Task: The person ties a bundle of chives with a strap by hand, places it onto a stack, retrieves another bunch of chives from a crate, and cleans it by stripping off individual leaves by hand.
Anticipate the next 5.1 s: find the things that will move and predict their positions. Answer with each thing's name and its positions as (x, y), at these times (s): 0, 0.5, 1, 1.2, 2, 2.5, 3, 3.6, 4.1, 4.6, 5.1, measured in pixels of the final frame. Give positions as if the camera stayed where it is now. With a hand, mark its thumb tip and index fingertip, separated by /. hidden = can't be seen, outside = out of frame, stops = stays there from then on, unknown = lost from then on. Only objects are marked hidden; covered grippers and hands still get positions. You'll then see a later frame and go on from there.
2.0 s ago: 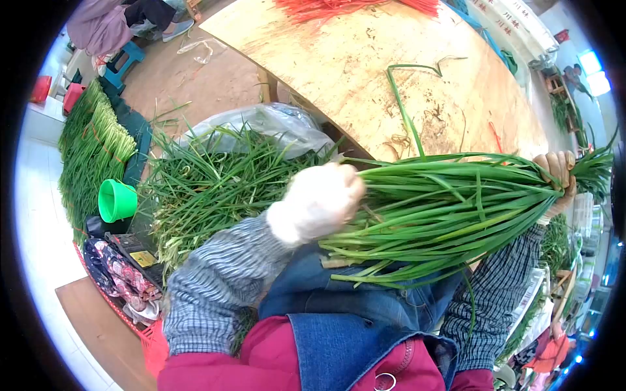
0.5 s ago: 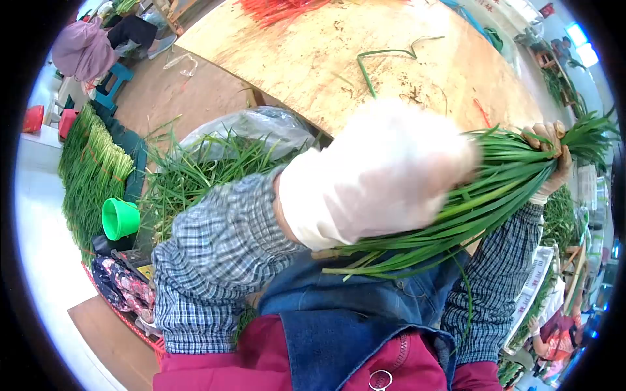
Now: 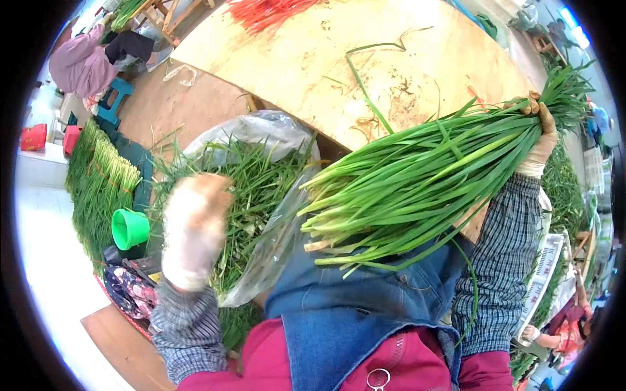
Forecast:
large bunch of green chives: (435, 176) (434, 171) (423, 173) (420, 173) (419, 173) (421, 171) (419, 170) (418, 164) (420, 169) (416, 169) (414, 159)
left hand: (222, 195)/(221, 178) (318, 204)/(319, 192) (173, 209)/(171, 208) (224, 228)/(220, 219) (175, 210)/(172, 203) (339, 203)/(337, 182) (249, 188)/(253, 187) (323, 177)/(319, 164) (217, 191)/(214, 188) (311, 203)/(308, 193) (341, 182)/(317, 141)
right hand: (543, 109)/(533, 94) (535, 106)/(526, 94) (529, 106)/(520, 98) (528, 105)/(521, 101) (525, 107)/(518, 102) (527, 110)/(520, 103) (526, 112)/(519, 103) (528, 116)/(520, 105) (528, 115)/(521, 105) (528, 117)/(521, 109) (523, 116)/(516, 109)

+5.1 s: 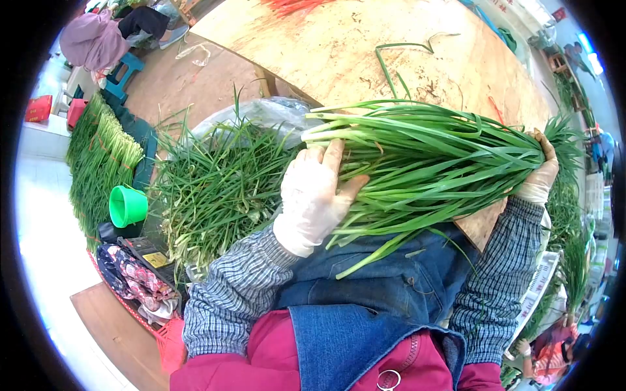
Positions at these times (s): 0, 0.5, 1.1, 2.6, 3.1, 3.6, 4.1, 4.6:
large bunch of green chives: (432, 166) (439, 163) (434, 171) (440, 176) (441, 183) (400, 139) stops
left hand: (360, 182)/(340, 137) (365, 140)/(366, 131) (222, 175)/(220, 164) (351, 190)/(351, 180) (358, 176)/(363, 170) (290, 169)/(298, 158) (288, 165)/(297, 166) (293, 146)/(301, 142)
right hand: (540, 137)/(534, 129) (543, 138)/(538, 132) (546, 138)/(542, 132) (541, 141)/(537, 135) (544, 140)/(539, 135) (509, 81)/(503, 78) (504, 82)/(494, 77) (503, 81)/(493, 78)

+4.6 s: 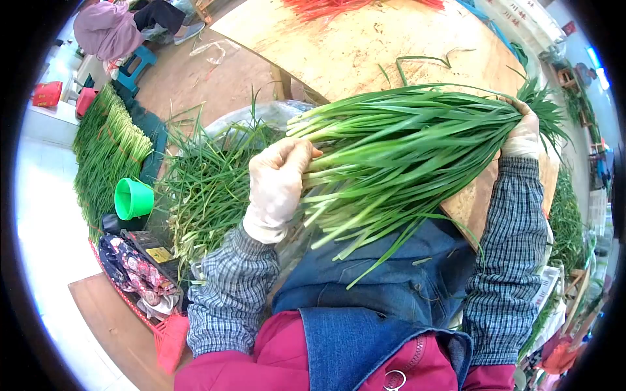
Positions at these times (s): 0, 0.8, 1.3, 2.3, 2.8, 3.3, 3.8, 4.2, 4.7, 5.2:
large bunch of green chives: (413, 152) (405, 149) (415, 152) (413, 148) (404, 151) (407, 147) (404, 155) (404, 154) (409, 156) (423, 162)
left hand: (319, 151)/(326, 147) (203, 183)/(202, 181) (324, 187)/(323, 172) (344, 153)/(342, 141) (263, 183)/(265, 182) (298, 137)/(305, 128) (302, 147)/(310, 139) (244, 163)/(247, 163) (309, 163)/(314, 146) (317, 202)/(323, 196)

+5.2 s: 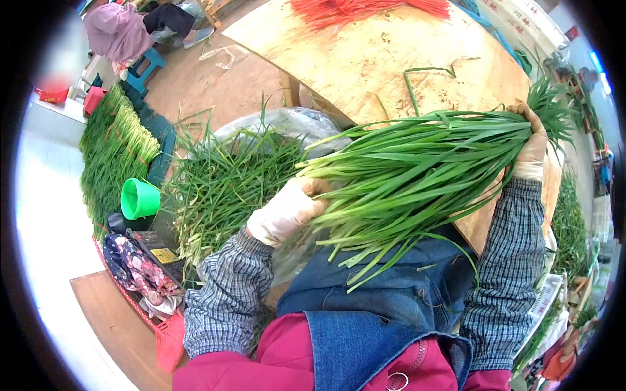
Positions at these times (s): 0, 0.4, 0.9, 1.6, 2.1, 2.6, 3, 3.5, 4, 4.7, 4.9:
large bunch of green chives: (428, 169) (425, 171) (429, 172) (448, 195) (457, 204) (462, 222) (461, 243) (446, 287) (442, 287) (441, 291) (438, 293)
left hand: (325, 206)/(332, 200) (222, 214)/(223, 209) (265, 199)/(264, 201) (295, 222)/(297, 216) (348, 170)/(351, 164) (342, 194)/(348, 167) (339, 232)/(347, 224) (347, 228)/(364, 214) (346, 250)/(364, 235) (259, 212)/(270, 205) (242, 209)/(247, 199)
right hand: (525, 108)/(518, 103) (524, 109)/(517, 106) (534, 119)/(525, 109) (560, 157)/(557, 147) (565, 181)/(565, 171) (569, 215)/(570, 205) (583, 258)/(580, 271) (578, 336)/(559, 364) (561, 360)/(550, 377) unknown

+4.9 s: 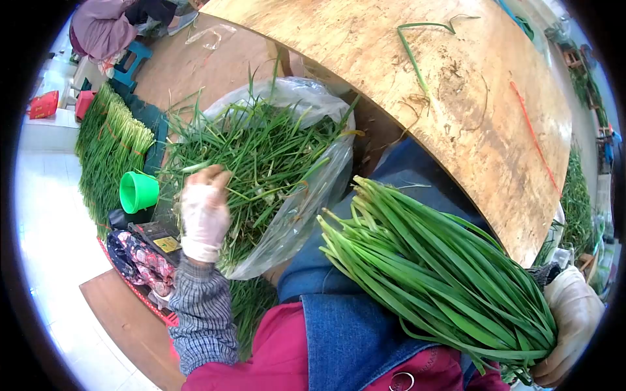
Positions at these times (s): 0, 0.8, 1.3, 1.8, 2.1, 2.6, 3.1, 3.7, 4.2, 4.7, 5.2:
large bunch of green chives: (446, 277) hidden hidden (456, 280) (457, 283) (458, 274) (459, 274) (486, 240) (496, 239) (448, 62) (425, 56)
single long bent chive leaf: (399, 28) (399, 28) (399, 28) (399, 28) (399, 28) (399, 28) (399, 28) (399, 28) (402, 22) (307, 16) (307, 16)
left hand: (229, 190)/(233, 178) (273, 190)/(276, 185) (286, 200)/(285, 184) (377, 236)/(387, 220) (389, 244)/(394, 231) (348, 209)/(353, 202) (355, 195)/(358, 162) (319, 118)/(320, 117) (365, 67)/(356, 60) (257, 101)/(273, 99) (346, 94)/(353, 56)

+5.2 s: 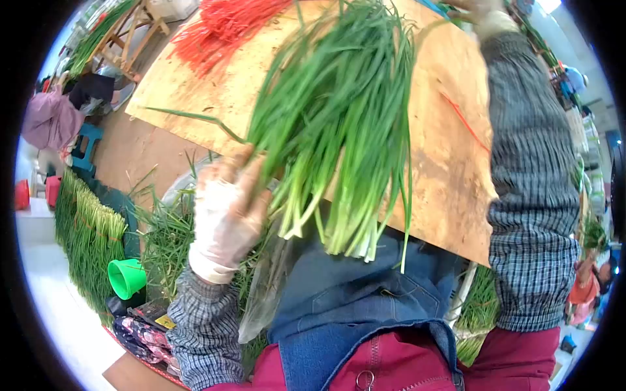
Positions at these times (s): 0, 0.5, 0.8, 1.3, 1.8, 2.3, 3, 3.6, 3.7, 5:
small handful of chive stalks: hidden (410, 203) (412, 206) (428, 204) (421, 201) (371, 179) (404, 184) (388, 212) (387, 216) (398, 204)
left hand: (263, 195)/(257, 158) (390, 259)/(395, 242) (382, 248)/(381, 249) (384, 252)/(375, 250) (319, 217)/(316, 214) (332, 239)/(331, 236) (335, 252)/(338, 248) (245, 294)/(244, 285) (318, 285)/(320, 281) (361, 247)/(362, 255)
right hand: outside (404, 245)/(395, 254) (402, 242)/(388, 245) (417, 237)/(404, 240) (405, 238)/(395, 240) (338, 223)/(335, 227) (370, 221)/(366, 226) (366, 245)/(353, 255) (369, 251)/(356, 259) (378, 235)/(374, 235)

